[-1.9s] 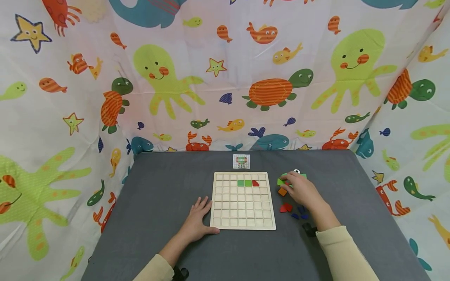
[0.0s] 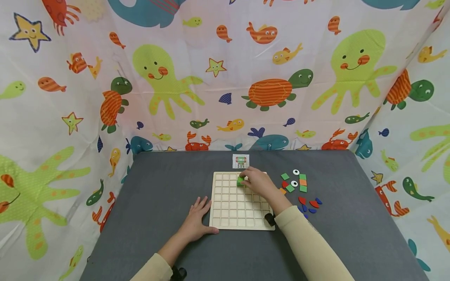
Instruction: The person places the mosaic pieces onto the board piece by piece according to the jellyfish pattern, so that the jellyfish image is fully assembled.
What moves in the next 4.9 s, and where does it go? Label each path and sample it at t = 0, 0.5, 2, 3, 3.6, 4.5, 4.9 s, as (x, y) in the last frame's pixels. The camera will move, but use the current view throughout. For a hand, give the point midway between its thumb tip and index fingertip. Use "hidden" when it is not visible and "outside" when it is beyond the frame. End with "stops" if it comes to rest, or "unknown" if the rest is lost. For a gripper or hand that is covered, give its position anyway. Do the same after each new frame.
right hand: (242, 180) (236, 182) (239, 180) (267, 180) (282, 181) stops

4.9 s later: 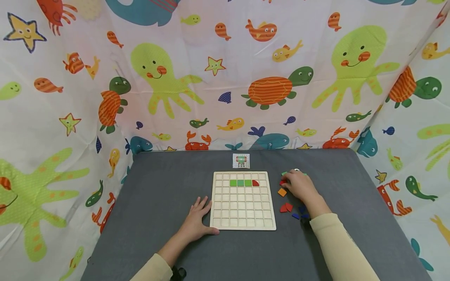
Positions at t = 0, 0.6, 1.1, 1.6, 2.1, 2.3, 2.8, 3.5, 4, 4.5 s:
red quarter-circle tile: (283, 182) (276, 178) (265, 177) (253, 176) (244, 176) (241, 176) (231, 180) (227, 181) stops
right hand: (283, 182) (276, 178) (265, 177) (254, 176) (245, 176) (242, 177) (233, 180) (228, 181) stops

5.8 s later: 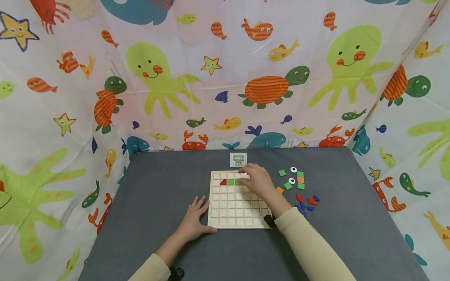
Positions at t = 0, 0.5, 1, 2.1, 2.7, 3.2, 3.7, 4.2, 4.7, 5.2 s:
right hand: (240, 177) (253, 175) (268, 176) (297, 180) (301, 186) (301, 187) (301, 186) (303, 180) (300, 180) (299, 181)

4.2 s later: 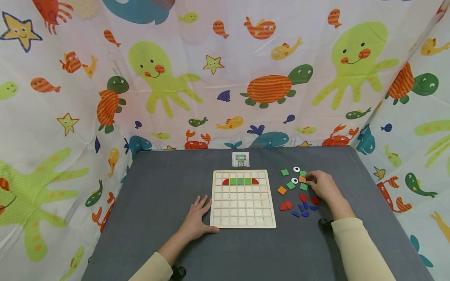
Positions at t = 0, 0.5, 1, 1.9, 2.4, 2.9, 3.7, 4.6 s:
orange square tile: (302, 180) (302, 179) (302, 181) (294, 174) (273, 178) (259, 184) (255, 188) (256, 188)
right hand: (306, 179) (303, 179) (302, 181) (294, 175) (274, 178) (260, 183) (256, 189) (282, 194)

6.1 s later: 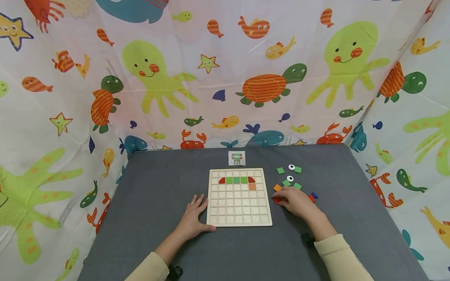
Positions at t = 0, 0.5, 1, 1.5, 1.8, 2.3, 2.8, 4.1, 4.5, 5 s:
red quarter-circle tile: (277, 201) (278, 202) (277, 200) (276, 199) (275, 199) (272, 194) (261, 191) (252, 193) stops
right hand: (277, 200) (278, 200) (276, 200) (276, 201) (274, 201) (271, 196) (260, 192) (253, 194) (269, 188) (287, 185)

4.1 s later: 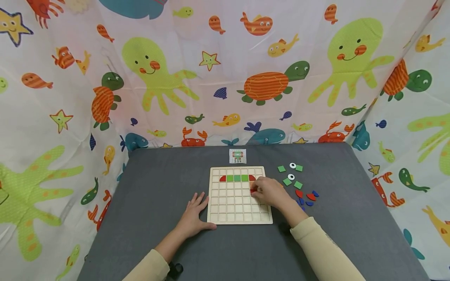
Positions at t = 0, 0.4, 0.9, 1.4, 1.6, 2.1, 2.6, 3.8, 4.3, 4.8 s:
green square tile: (298, 185) (298, 185) (298, 185) (298, 185) (298, 184) (298, 182) (283, 179) (247, 190) stops
right hand: (254, 192) (270, 186) (288, 183) (298, 184) (297, 184) (298, 183) (282, 180) (248, 190) stops

